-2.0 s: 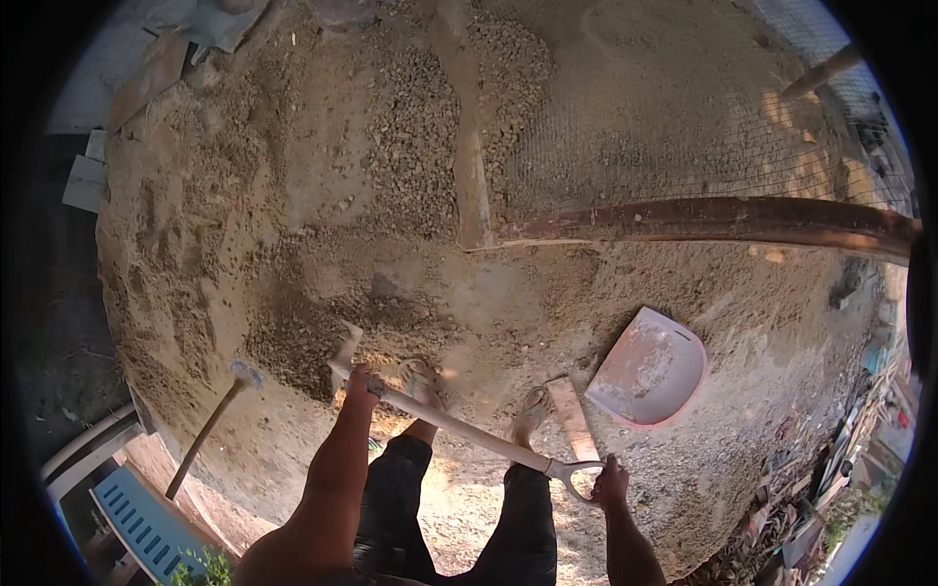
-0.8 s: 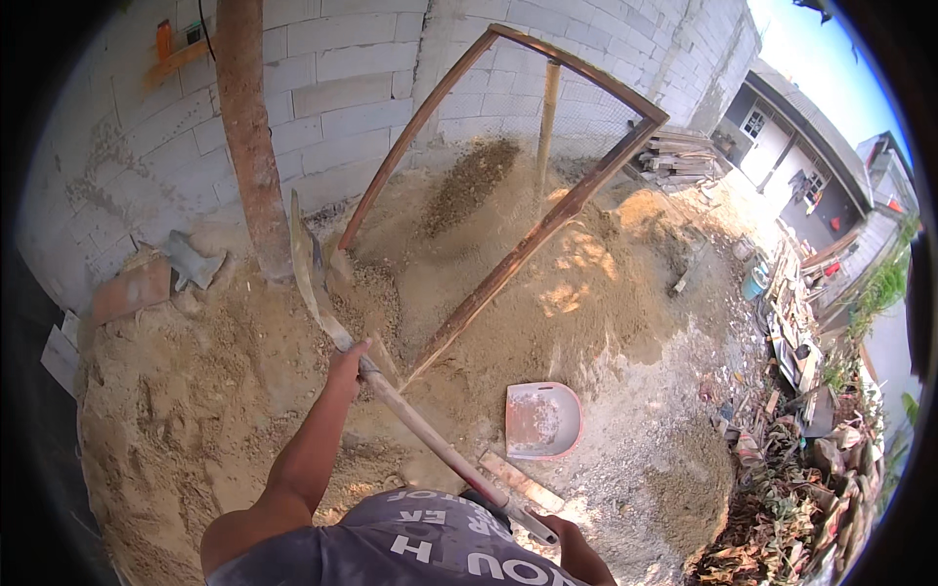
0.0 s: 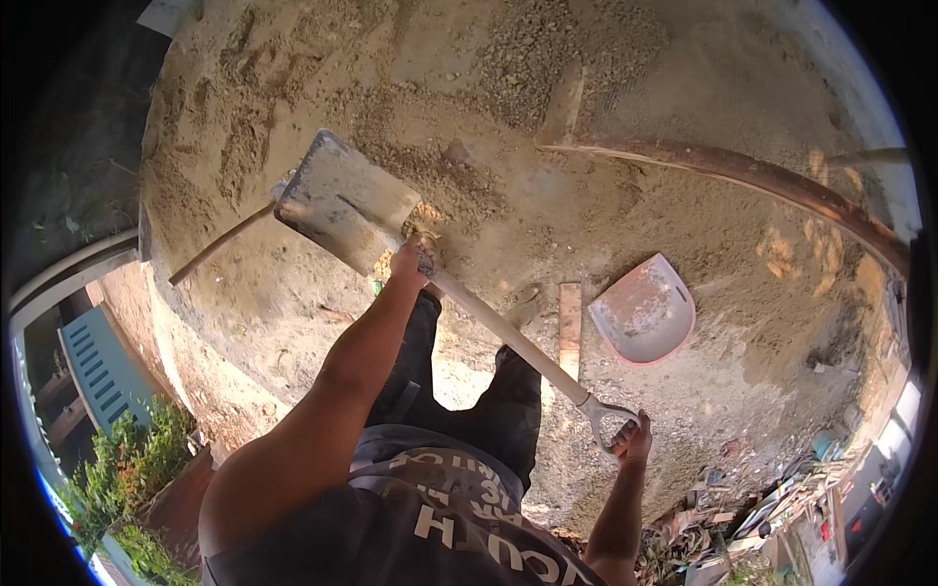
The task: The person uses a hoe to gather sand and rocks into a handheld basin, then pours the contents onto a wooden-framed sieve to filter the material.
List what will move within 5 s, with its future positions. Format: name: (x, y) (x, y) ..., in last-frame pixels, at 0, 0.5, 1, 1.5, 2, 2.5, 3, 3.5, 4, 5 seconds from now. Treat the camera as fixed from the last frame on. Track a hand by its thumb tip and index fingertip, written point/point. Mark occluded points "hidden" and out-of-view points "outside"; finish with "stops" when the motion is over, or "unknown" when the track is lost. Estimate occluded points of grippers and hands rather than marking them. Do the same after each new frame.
square shovel with wooden shaft and D-grip: (447, 286) (575, 299) (560, 252) (490, 221) (459, 235) (487, 240) (850, 137) (381, 328) (311, 363) (431, 317)
left hand: (419, 233)/(419, 241) (564, 265)/(564, 272) (535, 221)/(537, 226) (469, 194)/(470, 199) (438, 204)/(436, 208) (484, 172)/(480, 170) unknown
right hand: (644, 412)/(632, 427) (712, 423)/(702, 435) (719, 334)/(710, 353) (667, 298)/(658, 317) (611, 319)/(604, 330) (590, 414)/(573, 420) (643, 331)/(605, 340) (539, 470)/(549, 474) (503, 493)/(491, 503) (503, 460)/(490, 466)

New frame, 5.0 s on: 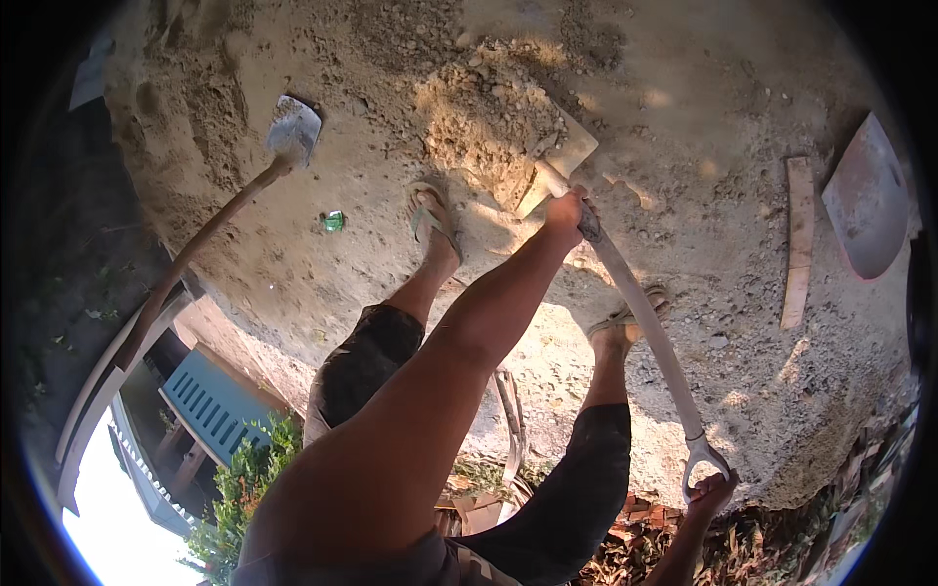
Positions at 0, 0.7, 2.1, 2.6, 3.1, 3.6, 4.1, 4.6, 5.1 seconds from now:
square shovel with wooden shaft and D-grip: (604, 249) (495, 259) hidden hidden hidden hidden hidden (48, 408) (62, 413)
hoe with wooden handle and metal blade: (213, 224) (213, 224) hidden hidden hidden (235, 212) (257, 164) (185, 188) (196, 184)
left hand: (586, 188)/(587, 193) (448, 176)/(448, 183) unknown
right hand: (738, 471)/(721, 485) (742, 495)/(719, 508) unknown

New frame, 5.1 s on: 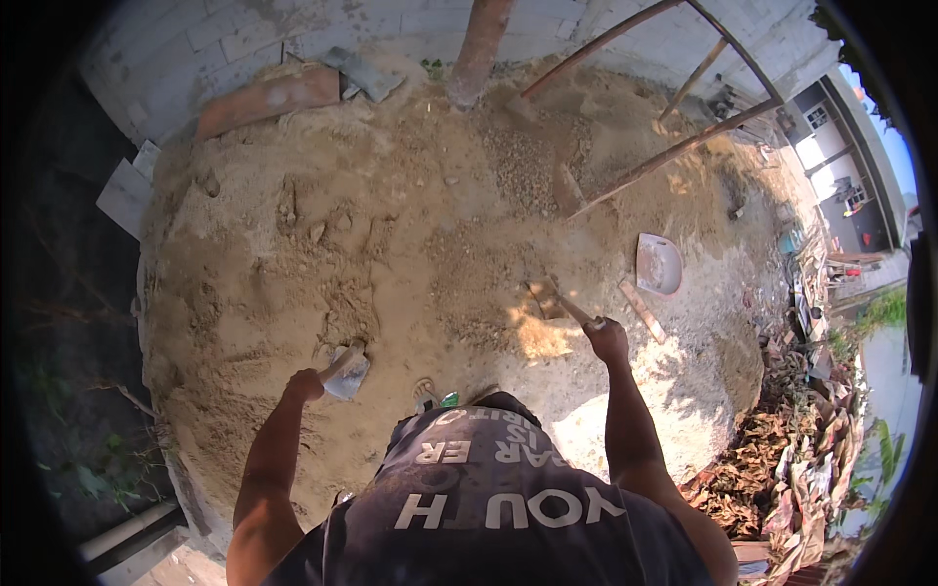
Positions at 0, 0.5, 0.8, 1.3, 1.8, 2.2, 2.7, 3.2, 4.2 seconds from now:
square shovel with wooden shaft and D-grip: (572, 311) (578, 296) (603, 296) (496, 410) (486, 389) (497, 373) (484, 338) (541, 196) (535, 323)
hoe with wooden handle and metal blade: (336, 366) (336, 370) (354, 359) stops
left hand: (319, 386)/(316, 378) (333, 398)/(326, 380) (450, 340)/(441, 334) (489, 388)/(485, 398) (492, 369)/(489, 374) (497, 356)/(494, 358) (480, 318)/(477, 321) (540, 177)/(532, 177) (530, 295)/(525, 301)
right hand: (585, 325)/(598, 323) (593, 304)/(603, 308) (626, 323)/(626, 323) (573, 542)/(555, 538) (547, 503)/(537, 510) (565, 468)/(557, 475) (557, 430)/(549, 446) (583, 330)/(563, 334) (629, 443)/(625, 452)

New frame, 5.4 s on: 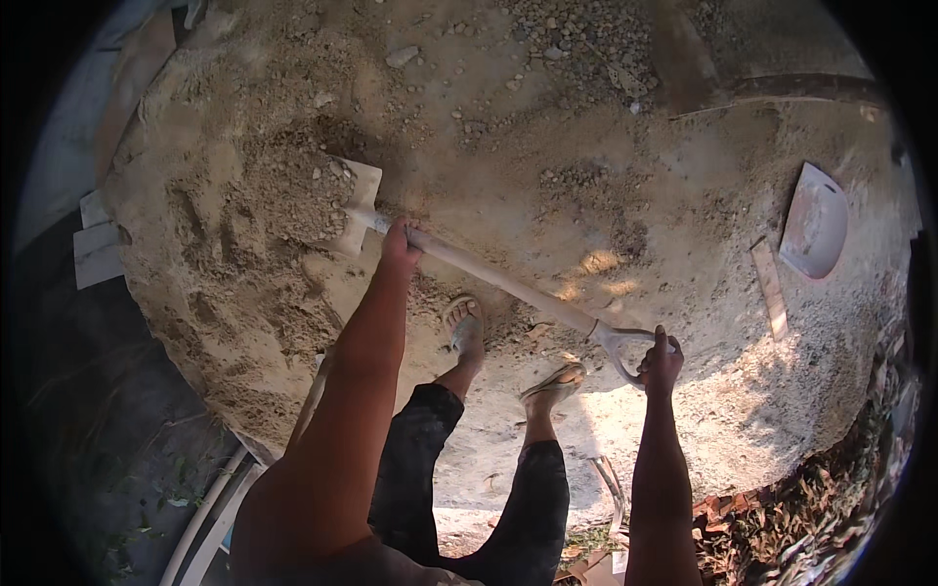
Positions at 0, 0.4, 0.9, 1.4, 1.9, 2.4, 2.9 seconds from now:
square shovel with wooden shaft and D-grip: (437, 249) (423, 408) (834, 55) hidden (837, 463) hidden hidden
left hand: (407, 215)/(409, 220) (367, 342)/(371, 353) unknown
right hand: (662, 326)/(660, 342) (717, 443)/(713, 453) (744, 453)/(709, 463) (807, 419)/(776, 428) unknown

